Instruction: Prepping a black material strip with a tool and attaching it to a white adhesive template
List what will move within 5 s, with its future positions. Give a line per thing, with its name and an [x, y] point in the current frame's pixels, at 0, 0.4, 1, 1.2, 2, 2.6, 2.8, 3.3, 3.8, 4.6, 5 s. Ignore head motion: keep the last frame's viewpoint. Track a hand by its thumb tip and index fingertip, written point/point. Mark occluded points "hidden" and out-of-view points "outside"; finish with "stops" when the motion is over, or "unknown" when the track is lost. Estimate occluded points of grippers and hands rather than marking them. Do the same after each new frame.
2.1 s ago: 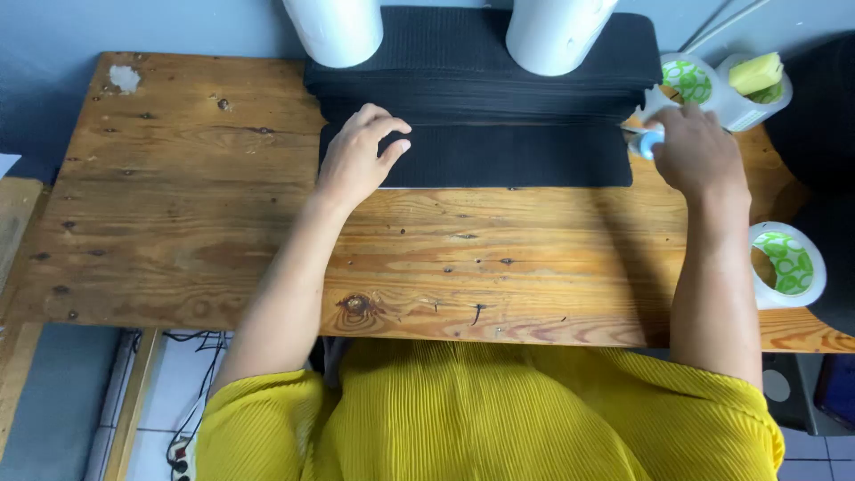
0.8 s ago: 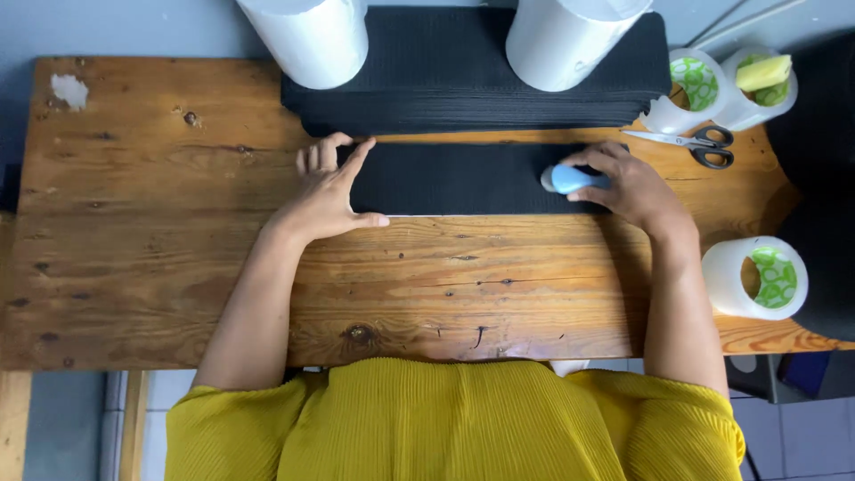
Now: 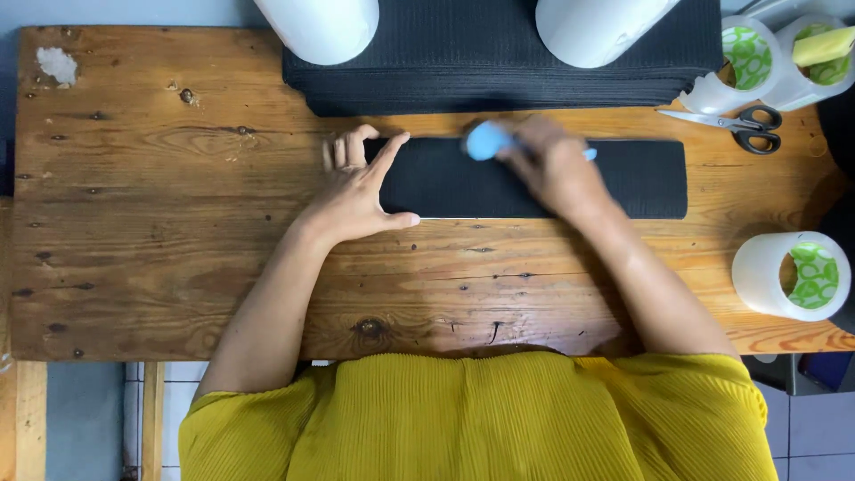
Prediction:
black fabric strip with white backing: [508, 178] [506, 176] [504, 174] [501, 178] [496, 188] [491, 192] [489, 189] [484, 198] [482, 198] [462, 195] [462, 198]
small light blue brush: [500, 143] [475, 163] [508, 128] [464, 179] [462, 181] [491, 137] [468, 158] [468, 195] [472, 186] [466, 193] [496, 209]
left hand: [411, 224]/[404, 138] [411, 221]/[402, 137] [407, 216]/[401, 138] [407, 219]/[399, 138] [400, 224]/[394, 142] [395, 226]/[390, 148] [394, 226]/[389, 146] [426, 230]/[427, 154] [426, 227]/[423, 154] [406, 228]/[403, 152] [405, 229]/[405, 153]
right hand: [498, 152]/[499, 140] [486, 167]/[482, 152] [508, 142]/[506, 114] [474, 183]/[465, 162] [466, 193]/[454, 169] [493, 152]/[491, 125] [469, 169]/[465, 148] [470, 205]/[453, 179] [478, 193]/[458, 164] [474, 205]/[457, 178] [497, 218]/[478, 197]

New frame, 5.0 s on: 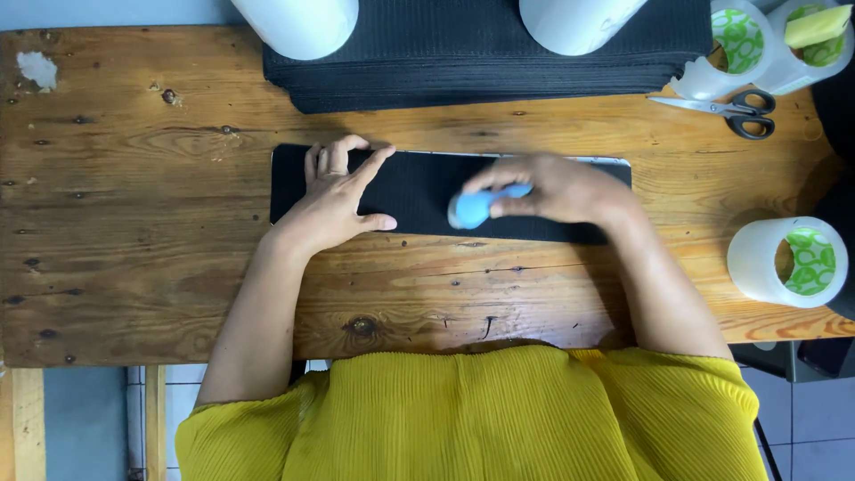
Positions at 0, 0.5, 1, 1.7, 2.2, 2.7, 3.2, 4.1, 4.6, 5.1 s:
small light blue brush: [482, 204] [475, 192] [488, 151] [487, 149] [480, 218] [482, 162] [484, 200] [472, 184] [489, 148] [468, 207]
left hand: [393, 227]/[391, 150] [391, 224]/[391, 151] [440, 219]/[430, 149] [439, 224]/[434, 150] stops
right hand: [484, 213]/[465, 193] [478, 196]/[461, 174] [491, 162]/[482, 128] [489, 157]/[478, 135] [474, 219]/[455, 210] [484, 164]/[470, 149] [487, 197]/[476, 193] [476, 195]/[465, 171] [491, 167]/[489, 137] [474, 214]/[456, 185]

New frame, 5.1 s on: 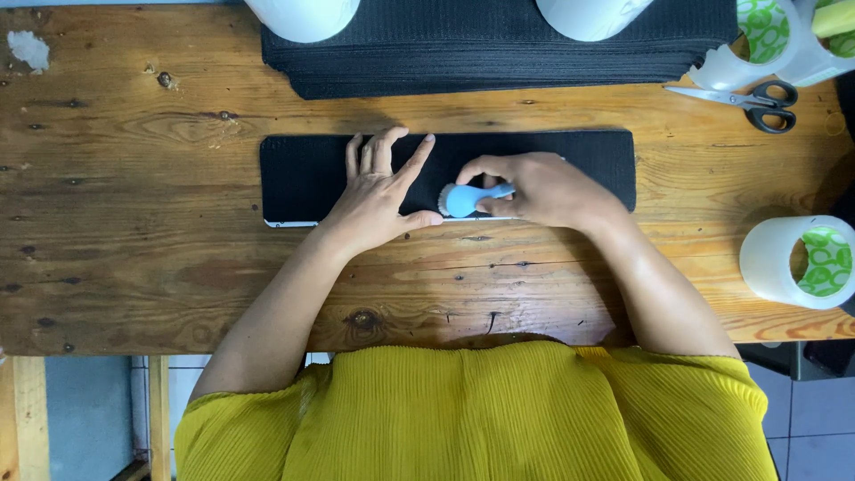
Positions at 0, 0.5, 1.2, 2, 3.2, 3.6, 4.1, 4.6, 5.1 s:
small light blue brush: [473, 198] [486, 153] [510, 122] [520, 115] [473, 151] [466, 168] [473, 205] [478, 157] [477, 138]
right hand: [480, 205]/[461, 174] [505, 175]/[486, 132] [514, 135]/[518, 108] [522, 132]/[522, 97] [470, 162]/[464, 137] [461, 180]/[454, 158] [479, 216]/[466, 194] [491, 176]/[490, 150] [480, 152]/[477, 125]

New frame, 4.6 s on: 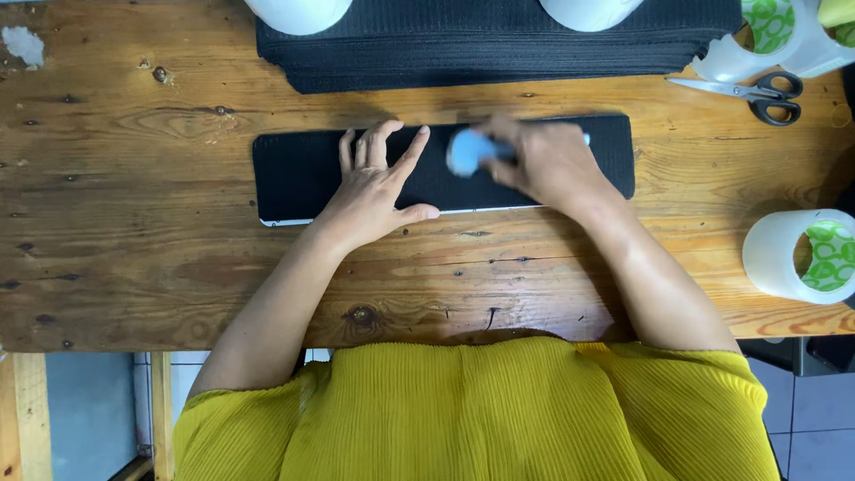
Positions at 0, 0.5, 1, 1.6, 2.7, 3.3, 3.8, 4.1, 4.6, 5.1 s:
small light blue brush: [477, 151] [476, 131] [471, 145] [464, 196] [510, 117] [509, 119] [459, 181] [459, 176] [475, 133] [464, 144]
left hand: [437, 214]/[428, 129] [436, 213]/[429, 129] [438, 214]/[429, 129] [438, 214]/[429, 129] outside [448, 215]/[429, 122] [444, 218]/[424, 122] [440, 217]/[424, 121] [440, 213]/[422, 118] [436, 203]/[420, 117]
right hand: [490, 170]/[490, 144] [479, 146]/[476, 119] [476, 166]/[468, 133] [472, 200]/[455, 172] [508, 130]/[513, 104] [512, 133]/[510, 106] [466, 198]/[455, 166] [467, 194]/[457, 159] [483, 153]/[482, 121] [470, 163]/[478, 136]

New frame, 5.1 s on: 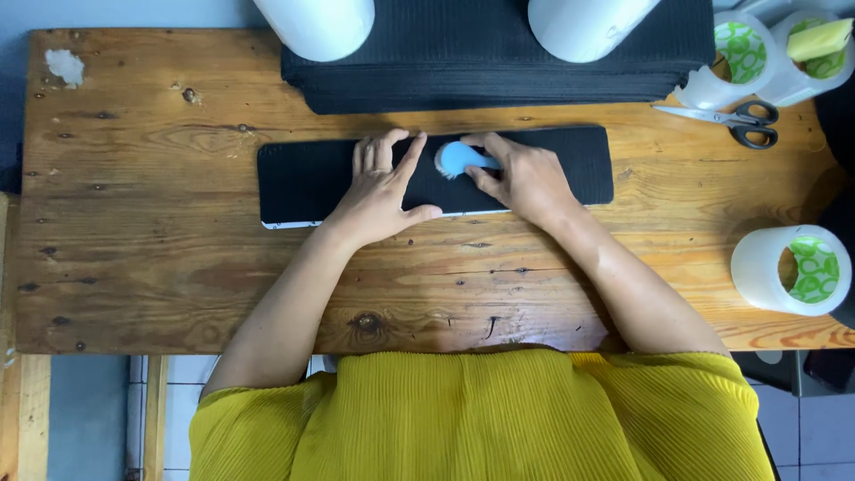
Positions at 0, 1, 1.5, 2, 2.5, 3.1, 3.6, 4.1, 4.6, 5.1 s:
black fabric strip with white backing: [436, 175] [428, 184] [424, 181] [424, 181] [426, 181] [406, 179] [392, 182] stops
small light blue brush: [465, 159] [456, 186] [454, 186] [462, 149] [455, 187] [497, 141] [494, 156] [546, 143] [532, 176] [544, 177]
left hand: [439, 214]/[425, 135] [429, 225]/[420, 145] [426, 223]/[414, 143] [430, 222]/[416, 142] [431, 222]/[417, 142] [407, 223]/[395, 141] [427, 226]/[419, 142] stops
right hand: [471, 177]/[478, 152] [461, 202]/[447, 169] [459, 200]/[449, 170] [465, 168]/[475, 144] [461, 203]/[452, 171] [503, 160]/[499, 129] [508, 179]/[498, 142] [549, 161]/[544, 122] [536, 184]/[515, 173] [549, 184]/[527, 173]

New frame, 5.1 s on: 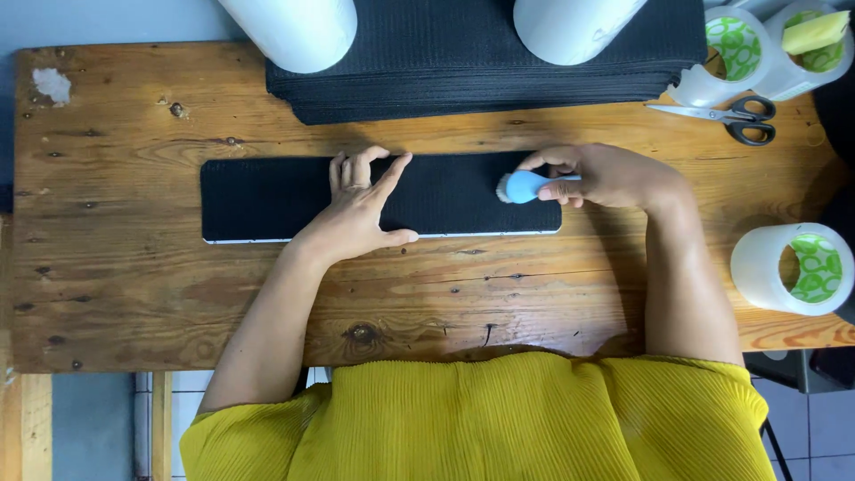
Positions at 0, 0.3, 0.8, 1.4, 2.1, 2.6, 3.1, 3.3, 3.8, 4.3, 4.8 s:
small light blue brush: [534, 184] [574, 165] [522, 160] [507, 171] [529, 152] [594, 157] [583, 179] [603, 168] [614, 156] [543, 149] [511, 168]
left hand: [413, 237]/[409, 156] [415, 236]/[411, 156] [413, 243]/[413, 154] [410, 243]/[412, 156] [438, 233]/[434, 159] [441, 232]/[432, 159] [440, 233]/[433, 160] [438, 235]/[431, 160] [437, 238]/[435, 161] [439, 238]/[436, 162] [441, 242]/[440, 164]
right hand: [539, 191]/[518, 181] [582, 180]/[556, 159] [519, 170]/[513, 142] [501, 178]/[491, 150] [531, 169]/[522, 134] [601, 171]/[583, 148] [595, 194]/[577, 179] [611, 179]/[602, 162] [619, 171]/[616, 145] [543, 162]/[540, 138] [513, 179]/[507, 154]

